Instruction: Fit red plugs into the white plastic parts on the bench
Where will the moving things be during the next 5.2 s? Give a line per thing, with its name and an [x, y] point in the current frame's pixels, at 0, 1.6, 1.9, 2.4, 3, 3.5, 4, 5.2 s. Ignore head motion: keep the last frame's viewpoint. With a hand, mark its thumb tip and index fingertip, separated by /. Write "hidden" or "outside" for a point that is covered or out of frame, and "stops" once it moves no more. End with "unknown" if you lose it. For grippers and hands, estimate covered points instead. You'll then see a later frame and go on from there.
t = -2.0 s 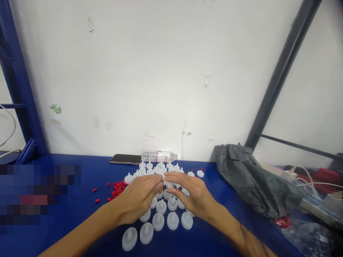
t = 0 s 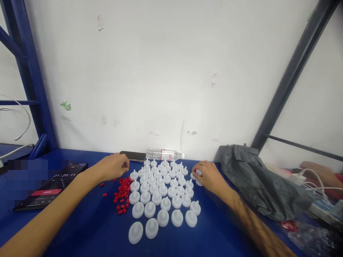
white oval plastic part: [185, 171] [188, 168] [179, 173] [175, 181] [175, 185] [173, 189] [173, 177] hidden
small red plug: [115, 180] [126, 162] [154, 164] [170, 178] [169, 178] hidden hidden hidden
left hand: [124, 171]/[124, 174] [122, 161]/[123, 165] [149, 164]/[154, 166] [164, 178]/[170, 181] [163, 181]/[165, 189] unknown
right hand: [194, 173]/[192, 174] [186, 170]/[181, 168] [180, 177]/[175, 169] [175, 184]/[170, 178] [172, 190]/[169, 184] [175, 192]/[169, 200] [181, 183]/[168, 183] [187, 169]/[179, 168]

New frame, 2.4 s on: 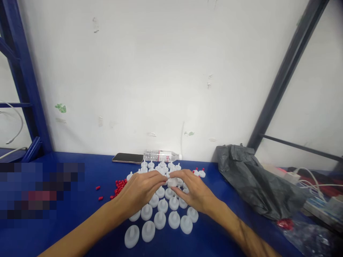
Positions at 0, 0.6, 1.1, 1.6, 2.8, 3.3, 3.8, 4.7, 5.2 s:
white oval plastic part: [172, 182] [172, 186] [170, 190] [170, 179] hidden hidden hidden hidden [186, 171]
white oval plastic part: hidden hidden hidden hidden hidden hidden [179, 169] [164, 178] [166, 178]
small red plug: [167, 179] [166, 180] hidden hidden hidden hidden hidden hidden [186, 167]
small red plug: [98, 188] [98, 188] [98, 188] [98, 188] [98, 188] [98, 190] [122, 184] [158, 174] [163, 176]
left hand: [161, 179]/[168, 182] [160, 182]/[162, 191] unknown
right hand: [172, 185]/[167, 179] [169, 192]/[166, 186] [172, 194]/[166, 202] [179, 184]/[164, 185] [184, 170]/[177, 169] [179, 171]/[174, 169] [179, 171]/[173, 169] [170, 183]/[162, 185] [170, 185]/[163, 184]

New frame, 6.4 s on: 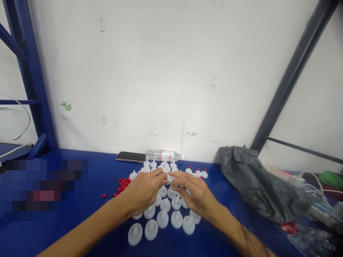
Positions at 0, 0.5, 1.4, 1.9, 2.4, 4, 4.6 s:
white oval plastic part: [170, 178] [190, 170] stops
white oval plastic part: hidden hidden hidden hidden [193, 178] [177, 187] [175, 183]
small red plug: [180, 168] [189, 163] stops
small red plug: [105, 196] [105, 196] [105, 196] [103, 194] hidden [172, 184] [170, 182]
left hand: [162, 180]/[163, 187] [140, 161]/[141, 166] [121, 171]/[117, 174] [100, 195]/[103, 193] [111, 181]/[108, 181] [167, 188]/[173, 190] [160, 185]/[164, 191]
right hand: [173, 186]/[166, 187] [191, 167]/[184, 166] [188, 173]/[185, 175] [189, 176]/[187, 178] [190, 170]/[189, 173] [170, 196]/[172, 184] [172, 190]/[171, 185]

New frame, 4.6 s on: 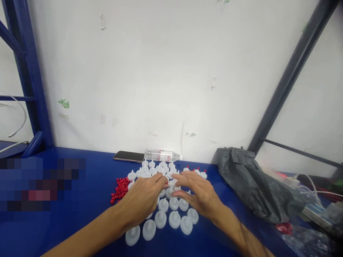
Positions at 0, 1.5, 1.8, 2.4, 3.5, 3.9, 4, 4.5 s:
white oval plastic part: [173, 183] [191, 180] hidden hidden hidden hidden hidden hidden
white oval plastic part: hidden [178, 181] [178, 182] [179, 180] [173, 185] [171, 183] [171, 184] [175, 178]
small red plug: hidden hidden [118, 179] hidden [168, 182] [166, 181] [166, 183] [171, 174]
left hand: [158, 185]/[162, 191] [119, 171]/[122, 174] [109, 182]/[116, 179] [122, 166]/[124, 169] [164, 183]/[170, 185] [157, 180]/[163, 182] [154, 183]/[163, 186] [159, 174]/[164, 176]
right hand: [171, 190]/[169, 185] [182, 177]/[180, 178] [178, 181]/[174, 184] [178, 179]/[177, 184] [173, 188]/[168, 183] [172, 188]/[171, 184] [172, 190]/[171, 188] [175, 182]/[166, 169]

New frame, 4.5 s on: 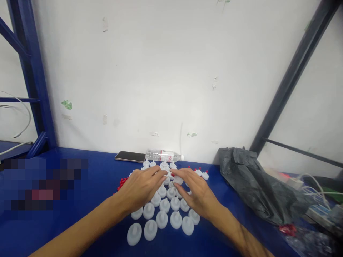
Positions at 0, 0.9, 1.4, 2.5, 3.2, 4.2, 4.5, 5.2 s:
white oval plastic part: [176, 178] [187, 183] hidden [195, 177] stops
white oval plastic part: hidden [178, 176] [178, 177] [170, 188] [172, 189] [172, 188] [172, 188] [172, 183]
small red plug: [173, 174] hidden hidden [197, 173] stops
small red plug: hidden hidden [121, 179] [165, 182] [169, 183] hidden hidden hidden
left hand: [160, 174]/[165, 176] [123, 165]/[124, 170] [118, 181]/[119, 180] [168, 184]/[163, 184] [168, 184]/[168, 187] [165, 184]/[161, 194] [165, 184]/[159, 193] [166, 179]/[162, 190]
right hand: [176, 182]/[167, 169] [185, 178]/[182, 181] [181, 178]/[174, 178] [171, 194]/[170, 195] [172, 192]/[171, 198] [174, 193]/[166, 194] [177, 193]/[164, 193] [178, 189]/[165, 196]

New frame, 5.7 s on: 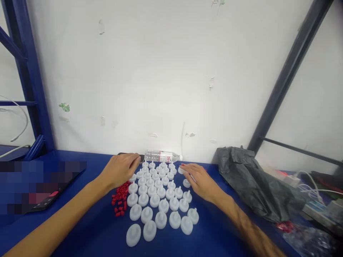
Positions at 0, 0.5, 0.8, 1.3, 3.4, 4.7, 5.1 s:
white oval plastic part: [182, 170] [185, 176] hidden hidden [187, 182] hidden hidden
white oval plastic part: hidden hidden hidden [171, 176] [154, 188] [183, 172] [184, 173]
small red plug: [182, 165] hidden hidden hidden [189, 178] hidden hidden
small red plug: hidden hidden hidden [122, 180] [149, 189] hidden hidden
left hand: [137, 159]/[137, 166] [126, 157]/[125, 166] [124, 164]/[126, 169] [123, 179]/[120, 183] [146, 186]/[148, 195] [120, 166]/[124, 166] [121, 166]/[125, 168]
right hand: [183, 174]/[177, 168] [183, 176]/[179, 175] [180, 175]/[174, 171] [176, 171]/[170, 171] [154, 199]/[146, 197] [182, 172]/[178, 171] [184, 174]/[179, 173]

